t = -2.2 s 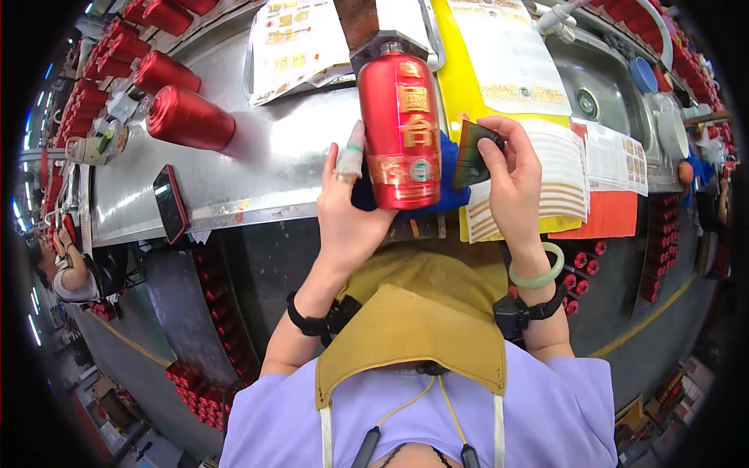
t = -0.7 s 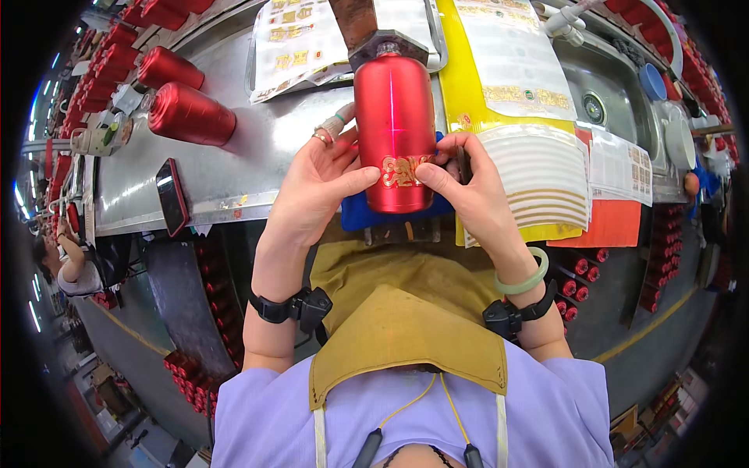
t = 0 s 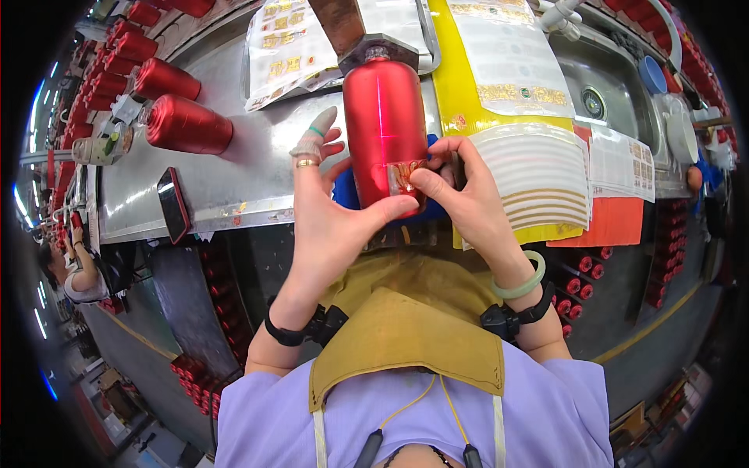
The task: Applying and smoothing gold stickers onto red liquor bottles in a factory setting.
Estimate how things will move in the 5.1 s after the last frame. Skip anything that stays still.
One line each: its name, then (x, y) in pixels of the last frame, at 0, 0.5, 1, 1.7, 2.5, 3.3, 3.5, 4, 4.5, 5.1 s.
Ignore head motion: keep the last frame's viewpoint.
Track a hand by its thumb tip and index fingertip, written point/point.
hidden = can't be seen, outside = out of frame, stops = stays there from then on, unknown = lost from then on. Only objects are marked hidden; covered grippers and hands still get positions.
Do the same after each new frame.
dark green scraper: (456, 171) (455, 171) (463, 174) (403, 181) hidden (419, 70) (439, 81) (487, 113) (470, 113) hidden
left hand: (402, 193)/(336, 116) (380, 181)/(365, 136) (358, 173)/(323, 128) (361, 189)/(346, 131) (401, 206)/(353, 153) (388, 203)/(345, 145) (387, 207)/(345, 147) (389, 205)/(386, 154) (397, 212)/(377, 183) (394, 205)/(353, 159)
right hand: (411, 172)/(428, 153) (405, 177)/(426, 156) (425, 173)/(435, 150) (402, 174)/(407, 154) (404, 214)/(383, 202) (416, 103)/(405, 91) (396, 197)/(381, 194) (473, 130)/(489, 108) (467, 115)/(482, 99) (403, 205)/(389, 197)

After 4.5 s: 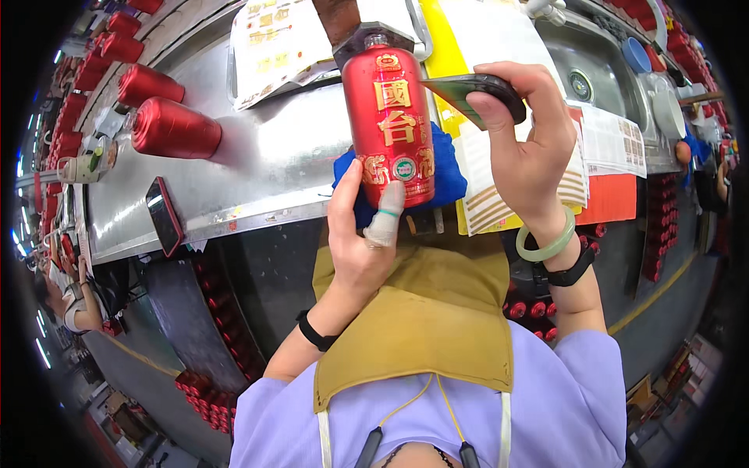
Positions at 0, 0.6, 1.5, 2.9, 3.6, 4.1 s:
dark green scraper: (474, 96) hidden hidden (417, 130) (418, 155) (397, 158)
left hand: (400, 202)/(380, 173) (398, 195)/(354, 150) (394, 193)/(349, 142) (398, 192)/(348, 137) (391, 190)/(344, 134) (401, 192)/(352, 132)
right hand: (470, 99)/(485, 82) (412, 193)/(399, 185) (409, 182)/(402, 178) (429, 131)/(426, 119) (438, 189)/(424, 174) (406, 164)/(411, 149)

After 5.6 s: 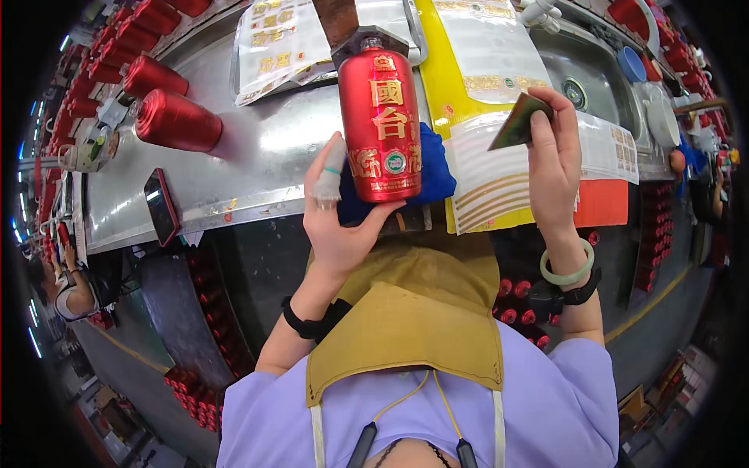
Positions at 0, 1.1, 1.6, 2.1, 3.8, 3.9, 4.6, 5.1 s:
dark green scraper: (520, 121) (512, 178) (462, 200) (463, 201) (461, 200) (462, 200) (478, 194) (481, 196)
thin gold strip sticker: (497, 180) (499, 182) (405, 193) stops
left hand: (388, 196)/(337, 140) (392, 193)/(334, 134) (398, 202)/(350, 137) (378, 190)/(352, 142) (380, 203)/(376, 188) (380, 200)/(378, 188) (379, 197)/(374, 186) (364, 195)/(344, 180)
right hand: (534, 114)/(529, 88) (504, 176)/(508, 168) (422, 188)/(426, 186) (414, 194)/(426, 192) (419, 190)/(429, 192) (421, 191)/(432, 191) (436, 190)/(447, 189) (438, 191)/(450, 192)

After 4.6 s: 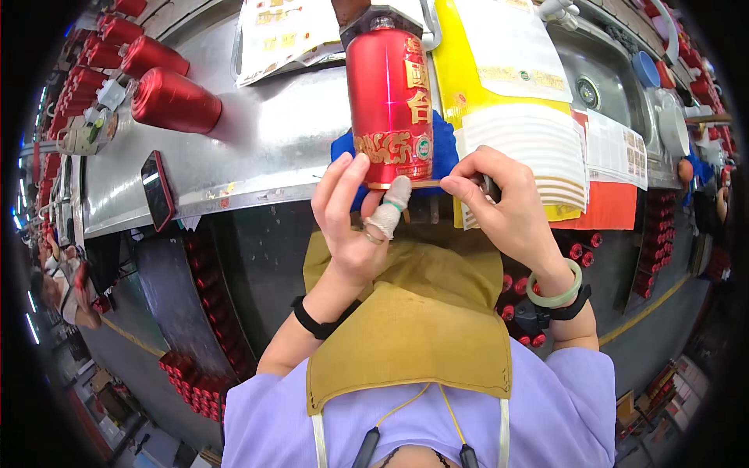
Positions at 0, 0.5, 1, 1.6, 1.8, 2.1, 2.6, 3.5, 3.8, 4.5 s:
dark green scraper: (489, 188) (492, 191) (487, 191) (487, 187) (490, 186) (484, 186) (480, 182) (466, 185) (482, 171) hidden
thin gold strip sticker: (419, 184) (414, 185) (411, 185) (411, 183) (421, 183) (410, 183) (407, 184) (404, 184) (407, 185) (393, 185)
left hand: (385, 186)/(380, 174) (369, 183)/(348, 166) (377, 182)/(367, 166) (377, 180)/(374, 169) (388, 179)/(385, 169) (377, 181)/(368, 163) (379, 180)/(375, 168) (377, 182)/(375, 167) (373, 182)/(377, 169) (407, 190)/(370, 158)
right hand: (446, 182)/(457, 182) (448, 183)/(459, 185) (447, 185)/(457, 186) (447, 183)/(459, 182) (450, 181)/(461, 181) (445, 182)/(455, 182) (437, 179)/(450, 178) (424, 182)/(437, 177) (437, 162)/(448, 161) (453, 151)/(445, 154)

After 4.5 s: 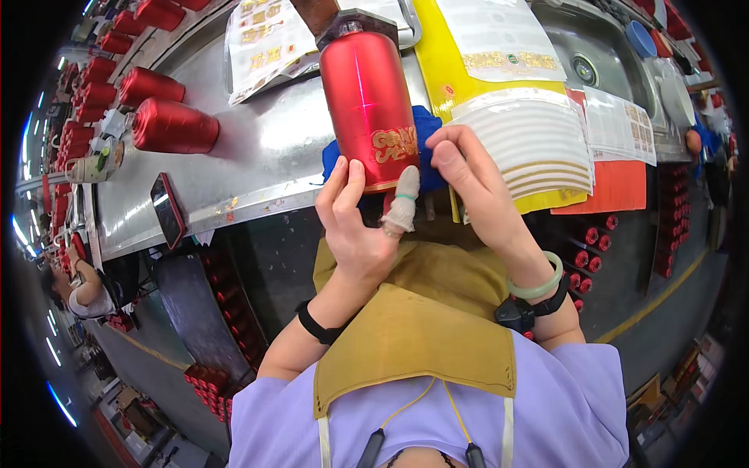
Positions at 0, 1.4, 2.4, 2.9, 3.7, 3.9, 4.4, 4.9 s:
red liquor bottle: (369, 109) (373, 107) (355, 103) (364, 105) stops
dark green scraper: hidden hidden (398, 83) (422, 50) (429, 66) (429, 67) (432, 68) (432, 100)
square gold character sticker: hidden (612, 103) (375, 102) (378, 72) (376, 89) stops
left hand: (402, 189)/(357, 162) (368, 184)/(353, 128) (400, 172)/(308, 86) (368, 87)/(337, 64) (385, 116)/(333, 75) (383, 114)/(332, 74) (384, 120)/(336, 75) (369, 112)/(336, 75)
right hand: (440, 145)/(435, 149) (619, 106)/(617, 99) (374, 91)/(380, 82) (380, 55)/(373, 34) (366, 74)/(399, 56) (365, 74)/(398, 56) (370, 78)/(397, 60) (404, 65)/(412, 54)

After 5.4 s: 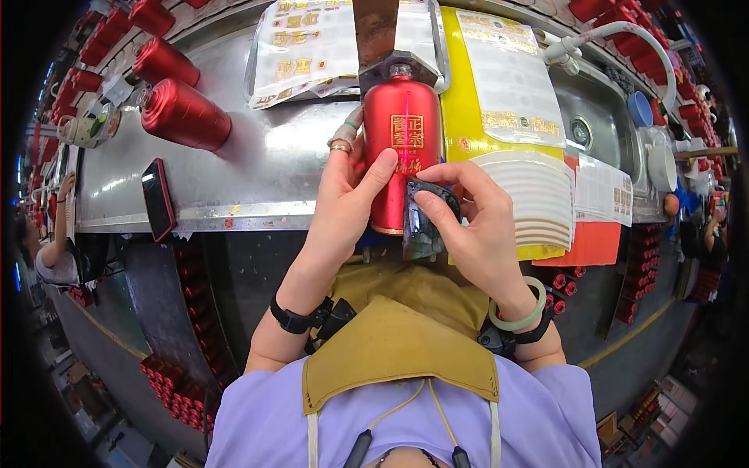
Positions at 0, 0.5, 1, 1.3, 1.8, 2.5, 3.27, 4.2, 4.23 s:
dark green scraper: (425, 218) (424, 217) (466, 124) (457, 127) (395, 138) (442, 126) (494, 115) (474, 1) outside
thin gold strip sticker: (390, 232) (388, 231) (405, 231) (408, 232) (409, 231) (402, 232) stops
square gold character sticker: (406, 132) (408, 132) (406, 132) (405, 132) hidden hidden (409, 135) (383, 135) (377, 134)
left hand: (393, 151)/(369, 108) (391, 149)/(370, 108) (410, 164)/(370, 111) (412, 164)/(373, 116) (413, 166)/(368, 113) (273, 142)/(301, 118) (416, 220)/(423, 144) (348, 112)/(373, 118) (372, 112)/(380, 117)
right hand: (421, 199)/(425, 179) (420, 198)/(426, 179) (423, 115)/(439, 116) (407, 125)/(436, 123) (421, 136)/(385, 97) (403, 146)/(385, 132) (490, 117)/(497, 93) (473, 17)/outside (485, 4)/outside

